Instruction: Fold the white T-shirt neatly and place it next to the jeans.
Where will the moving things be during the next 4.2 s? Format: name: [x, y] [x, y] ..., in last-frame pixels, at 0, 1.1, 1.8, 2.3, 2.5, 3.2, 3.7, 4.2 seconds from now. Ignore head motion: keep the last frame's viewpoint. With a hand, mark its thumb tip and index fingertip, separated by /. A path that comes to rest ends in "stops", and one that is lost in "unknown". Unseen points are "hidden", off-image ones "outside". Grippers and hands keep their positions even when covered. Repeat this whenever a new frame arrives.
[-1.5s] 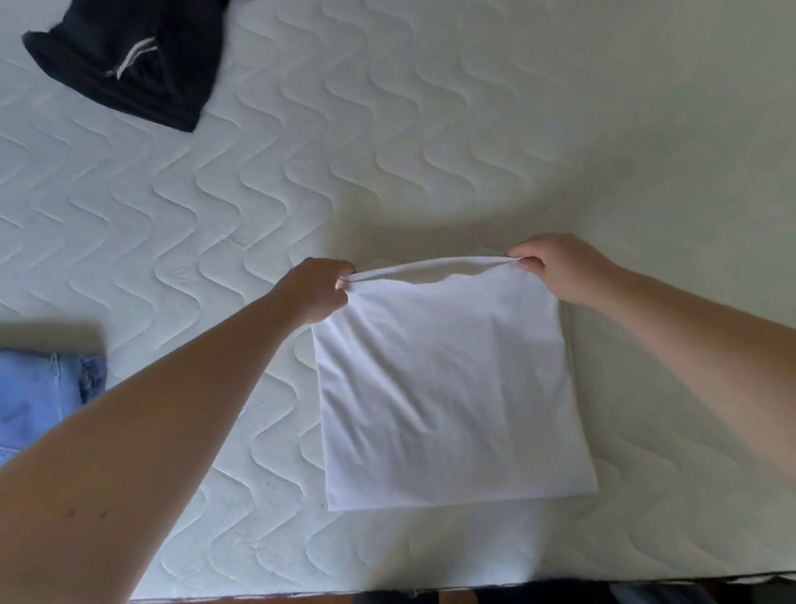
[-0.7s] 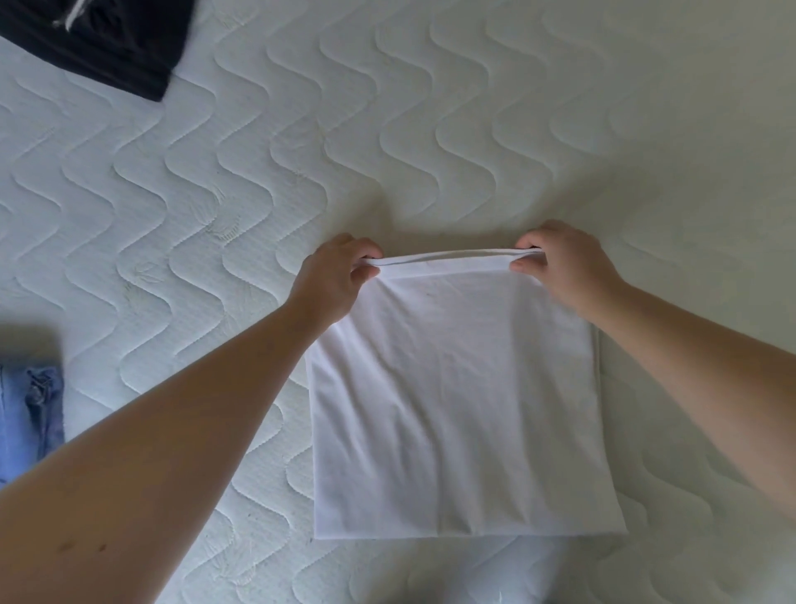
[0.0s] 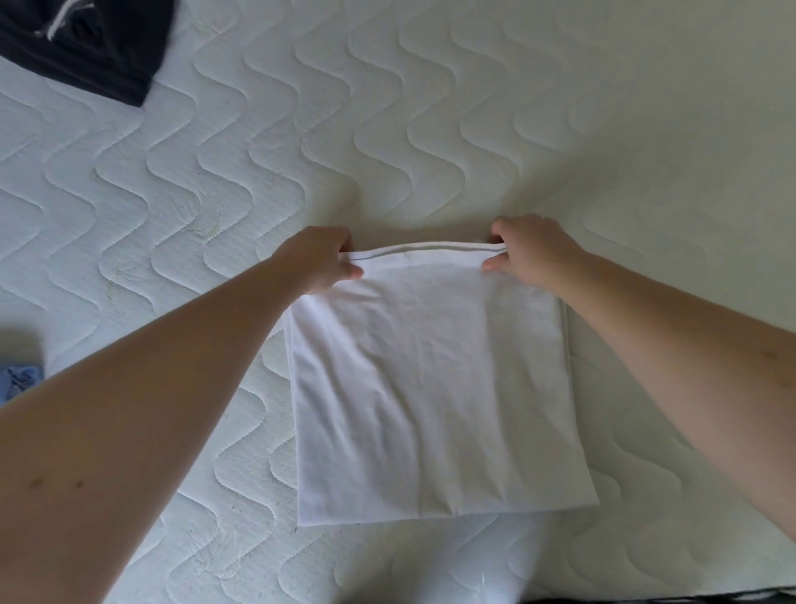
white T-shirt with black lettering: [435, 384] [401, 276] [404, 285] [404, 291] [404, 290] [468, 318] [551, 337] [577, 313]
left hand: [362, 268]/[346, 257] [298, 401]/[323, 364] [296, 365]/[294, 380] [307, 392]/[295, 398] [308, 396]/[299, 397] [476, 457]/[464, 441] [618, 506]/[606, 523] [630, 373]/[636, 371]
right hand: [481, 261]/[495, 236] [543, 379]/[513, 344] [529, 339]/[535, 361] [530, 360]/[544, 367] [523, 363]/[529, 378] [609, 337]/[608, 333] [710, 287]/[722, 273] [660, 433]/[655, 435]

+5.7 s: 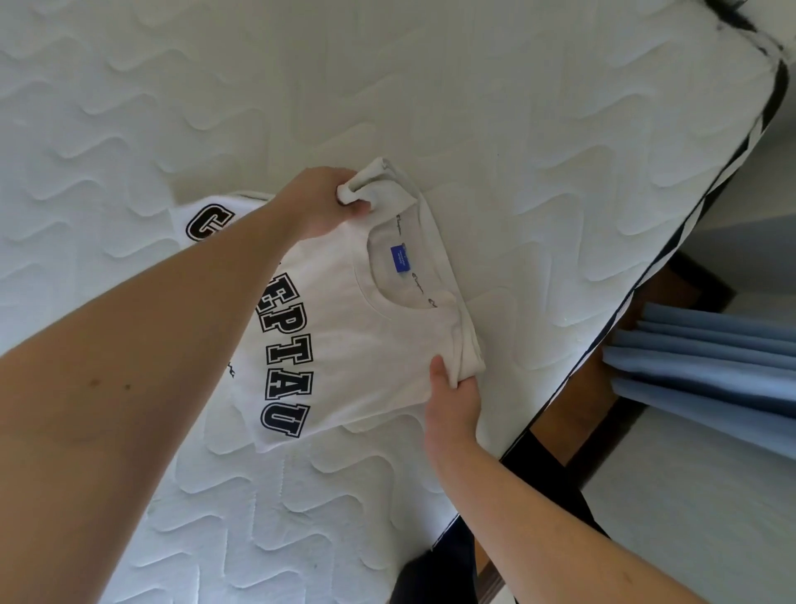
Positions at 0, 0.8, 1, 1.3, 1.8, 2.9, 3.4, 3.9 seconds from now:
white T-shirt with black lettering: [336, 311] outside outside hidden hidden outside hidden outside
left hand: [368, 203]/[362, 201] [148, 600]/[182, 505] outside outside unknown
right hand: [436, 355]/[440, 349] [660, 379]/[606, 356] outside unknown

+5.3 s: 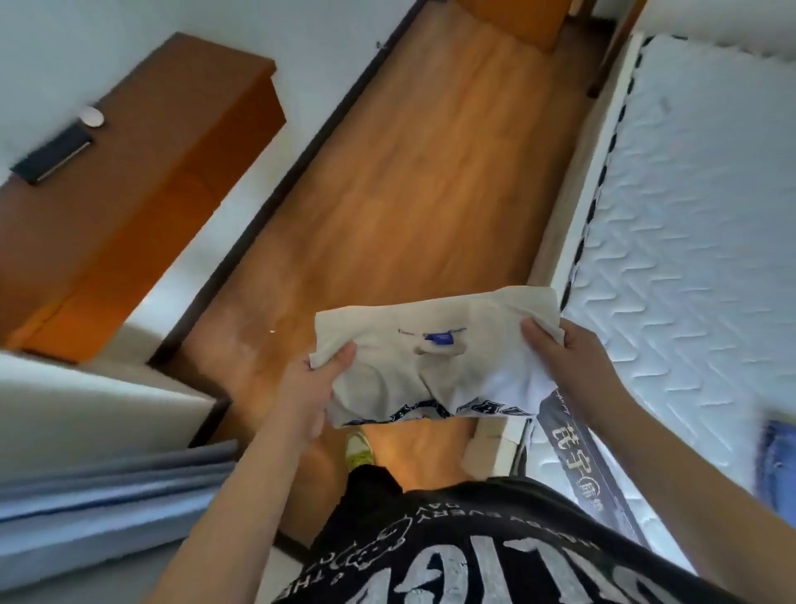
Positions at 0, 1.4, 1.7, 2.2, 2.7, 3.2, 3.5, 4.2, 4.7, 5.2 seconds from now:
white T-shirt with black lettering: [435, 366] [607, 306] [627, 351] [631, 374] [642, 420] [637, 439] stops
left hand: [357, 344]/[355, 343] [606, 240]/[598, 245] [654, 290]/[647, 293] [670, 328]/[670, 333] [705, 389]/[708, 387] [725, 417]/[725, 415] [733, 418]/[734, 415] [722, 442]/[742, 446] [732, 456]/[747, 452] [716, 408]/[719, 400]
right hand: [526, 320]/[519, 333] [674, 366]/[646, 377] [676, 421]/[645, 425] [668, 442]/[627, 443] [684, 512]/[655, 509] [711, 551]/[709, 562] [721, 564]/[712, 571] [716, 529]/[724, 544] [720, 537]/[728, 554] [670, 499]/[690, 521]

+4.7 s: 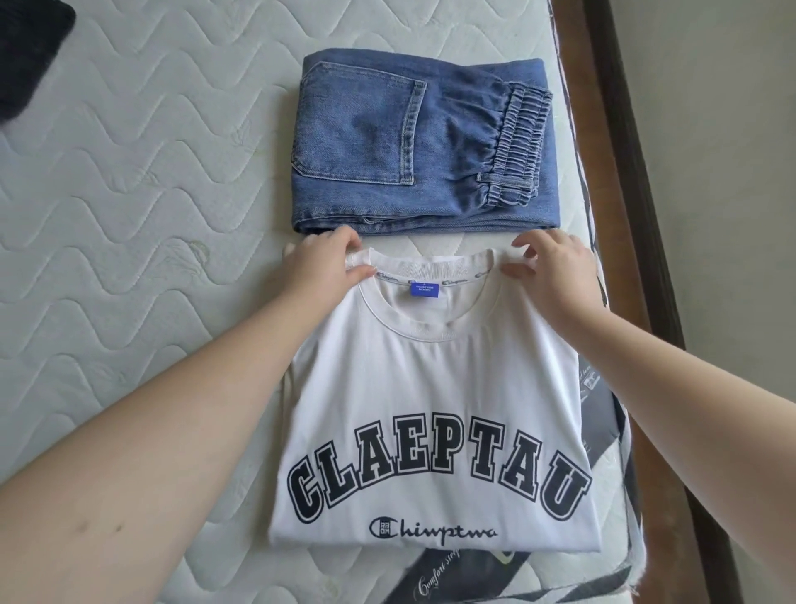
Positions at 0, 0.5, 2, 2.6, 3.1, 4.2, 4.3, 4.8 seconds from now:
white T-shirt with black lettering: [434, 399] [434, 400] [418, 418] [432, 396] stops
left hand: [375, 266]/[356, 244] [309, 303]/[290, 295] [291, 389]/[284, 418] [325, 387]/[318, 350] [524, 294]/[526, 256] [419, 427]/[411, 376] [387, 445]/[378, 396] [323, 507]/[299, 456]
right hand: [503, 265]/[516, 249] [496, 343]/[508, 308] [287, 273]/[294, 275] [415, 291]/[413, 266] [545, 336]/[565, 330] [491, 432]/[514, 384] [436, 461]/[452, 409] [485, 491]/[507, 434]

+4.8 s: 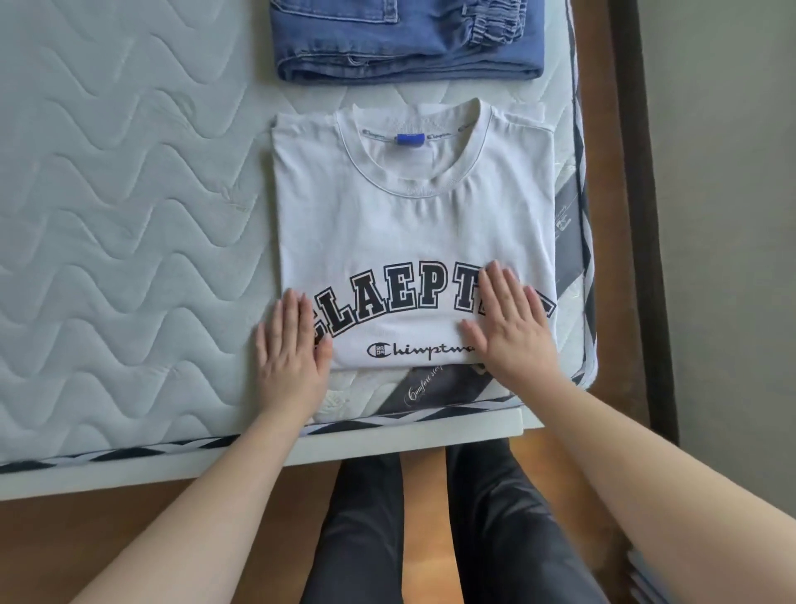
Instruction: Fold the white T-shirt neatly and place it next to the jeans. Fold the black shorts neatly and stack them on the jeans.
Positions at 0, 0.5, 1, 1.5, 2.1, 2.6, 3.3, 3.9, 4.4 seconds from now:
left hand: [325, 337]/[300, 299] [303, 334]/[300, 343] [306, 324]/[278, 298] [345, 238]/[330, 207] [364, 179]/[336, 133] [391, 266]/[363, 224] [367, 466]/[368, 417] unknown
right hand: [465, 318]/[486, 273] [520, 316]/[549, 333] [540, 300]/[577, 287] [490, 219]/[513, 179] [450, 153]/[468, 112] [451, 261]/[465, 216] [470, 426]/[464, 390] unknown

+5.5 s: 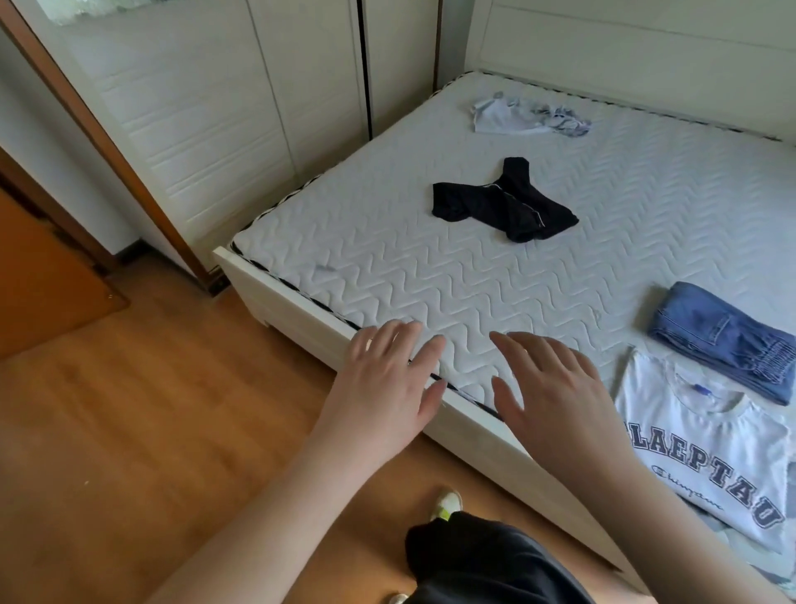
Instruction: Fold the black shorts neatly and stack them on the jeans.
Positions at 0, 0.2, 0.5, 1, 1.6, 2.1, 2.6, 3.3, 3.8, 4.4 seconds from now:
black shorts with white drawstring: [510, 203] [510, 203] [510, 203] [510, 203] [510, 203] [510, 203] [510, 203] [500, 208] [501, 245] [513, 267]
left hand: [439, 380]/[433, 341] [439, 318]/[438, 287] [424, 221]/[420, 203] [414, 165]/[415, 155] [470, 157]/[479, 143] [490, 201]/[501, 188] [503, 238]/[515, 224] [503, 249]/[511, 246] [482, 300]/[487, 303] [554, 313]/[568, 316]
right hand: [502, 384]/[500, 341] [494, 322]/[500, 290] [485, 229]/[494, 211] [460, 182]/[473, 168] [495, 168]/[514, 152] [522, 202]/[536, 185] [536, 246]/[538, 221] [525, 253]/[524, 245] [501, 308]/[500, 297] [526, 341]/[536, 346]

